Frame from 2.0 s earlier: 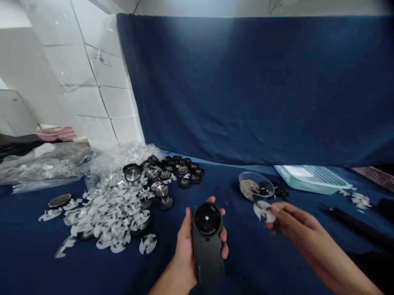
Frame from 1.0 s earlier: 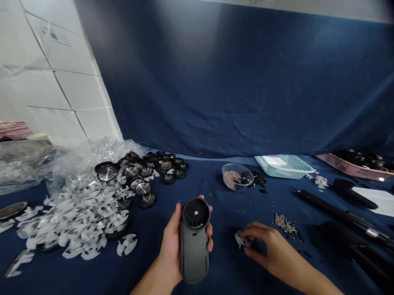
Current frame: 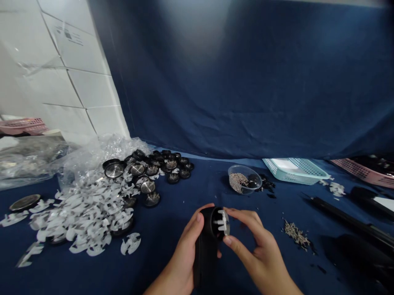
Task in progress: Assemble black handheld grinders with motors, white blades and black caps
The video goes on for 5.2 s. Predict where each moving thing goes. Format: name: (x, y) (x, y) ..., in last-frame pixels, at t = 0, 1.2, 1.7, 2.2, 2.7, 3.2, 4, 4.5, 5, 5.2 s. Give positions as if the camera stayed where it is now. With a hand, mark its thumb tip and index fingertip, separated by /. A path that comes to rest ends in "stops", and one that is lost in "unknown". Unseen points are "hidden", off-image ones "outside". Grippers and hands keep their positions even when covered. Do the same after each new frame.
black grinder body: (207, 246) (208, 247) (206, 236) (232, 240) (236, 240) (237, 240) (194, 234) (189, 239) (190, 243) (192, 230)
white plastic blade: (223, 222) (220, 224) (222, 217) hidden hidden hidden (194, 203) stops
black cap with metal mesh: (148, 186) (148, 186) (148, 186) (148, 186) (148, 186) (148, 186) (148, 186) (148, 179) (148, 168) (148, 162)
left hand: (202, 213)/(210, 209) (205, 216)/(211, 211) (209, 225)/(202, 202) (220, 228)/(217, 205) (222, 230)/(219, 206) (221, 231)/(220, 208) (182, 203)/(200, 209) (185, 207)/(191, 204) (189, 205)/(194, 202) (183, 200)/(202, 207)
right hand: (228, 236)/(227, 214) (230, 226)/(224, 227) (227, 230)/(223, 212) (232, 228)/(224, 232) (234, 232)/(225, 239) (236, 228)/(225, 233) (188, 189)/(189, 182) (134, 199)/(137, 191) (124, 194)/(129, 187) (139, 176)/(145, 160)

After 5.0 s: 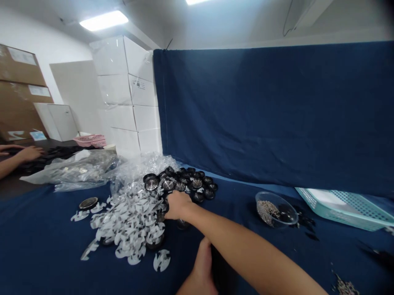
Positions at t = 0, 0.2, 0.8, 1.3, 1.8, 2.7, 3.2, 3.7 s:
black grinder body: (222, 270) (223, 256) outside outside outside outside outside outside
black cap with metal mesh: (186, 185) (188, 180) (333, 289) outside (354, 294) (320, 266) (322, 277) hidden
left hand: (219, 227)/(224, 225) (214, 221)/(232, 232) (294, 268)/(292, 256) outside/(320, 276) (338, 279)/(304, 253) (317, 266)/(283, 241) (313, 275)/(283, 250) (284, 265)/(274, 253)
right hand: (162, 205)/(165, 199) (183, 193)/(186, 178) outside/(337, 261) outside/(374, 290) outside/(345, 254) (345, 255)/(302, 232) outside/(300, 253) outside/(300, 279)

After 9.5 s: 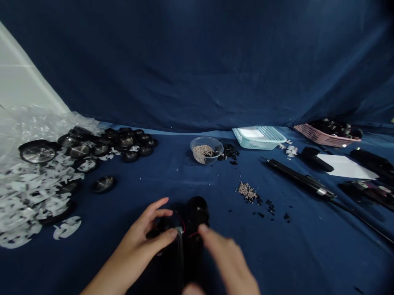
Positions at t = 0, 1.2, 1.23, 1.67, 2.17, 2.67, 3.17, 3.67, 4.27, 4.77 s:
black grinder back shell: hidden (171, 243) (170, 243) (175, 241) (169, 249) (167, 252) (170, 251) (161, 240) (167, 243) (182, 237)
black grinder front housing with motor: (171, 252) (118, 259) (118, 259) (118, 259) (118, 259) hidden hidden hidden hidden hidden
left hand: (177, 222)/(169, 200) (172, 203)/(181, 212) (172, 202)/(180, 212) (171, 199)/(185, 200) (178, 179)/(181, 217) (180, 188)/(184, 220) (182, 192)/(187, 228) (176, 183)/(179, 216) (174, 186)/(178, 216) (168, 215)/(184, 218)

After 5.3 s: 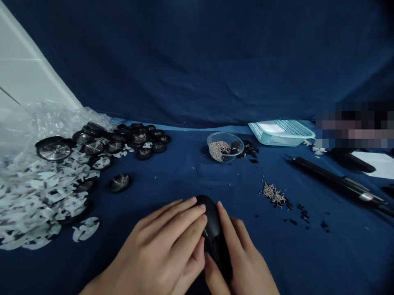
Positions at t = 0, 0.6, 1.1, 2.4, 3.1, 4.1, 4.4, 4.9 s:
black grinder back shell: (213, 236) (214, 229) (217, 226) (221, 223) (219, 223) (216, 212) (216, 211) (210, 212)
small black switch piece: hidden hidden hidden hidden hidden (188, 206) (179, 212) hidden
left hand: (196, 234)/(210, 219) (195, 235)/(194, 185) (208, 222)/(195, 190) (195, 236)/(208, 246) (195, 219)/(206, 225) (189, 208)/(183, 230) (179, 220)/(167, 239) (176, 195)/(196, 188)
right hand: (208, 252)/(218, 203) (213, 247)/(225, 208) (217, 238)/(232, 207) (220, 243)/(233, 209) (220, 239)/(229, 211) (219, 225)/(221, 199) (217, 225)/(220, 200) (215, 225)/(216, 199)

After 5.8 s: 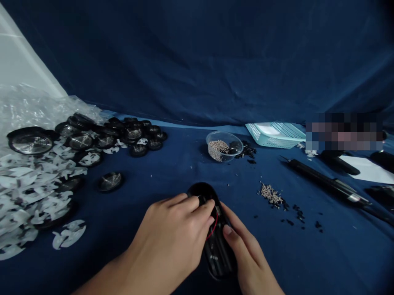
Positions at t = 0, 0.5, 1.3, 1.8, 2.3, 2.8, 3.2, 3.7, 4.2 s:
black grinder back shell: (214, 232) (211, 240) (208, 245) (206, 238) (217, 226) (214, 232) (212, 234) (210, 228) (209, 222)
small black switch piece: hidden hidden hidden hidden hidden (187, 236) (183, 234) (181, 236) (195, 245)
left hand: (208, 217)/(216, 210) (203, 208)/(208, 191) (199, 212)/(206, 204) (199, 214)/(204, 185) unknown
right hand: (227, 224)/(222, 206) (219, 231)/(219, 214) (212, 233)/(218, 228) (216, 230)/(218, 213) (220, 235)/(219, 216) (216, 240)/(214, 224) (217, 227)/(213, 212) (219, 230)/(213, 208) (220, 233)/(218, 205)

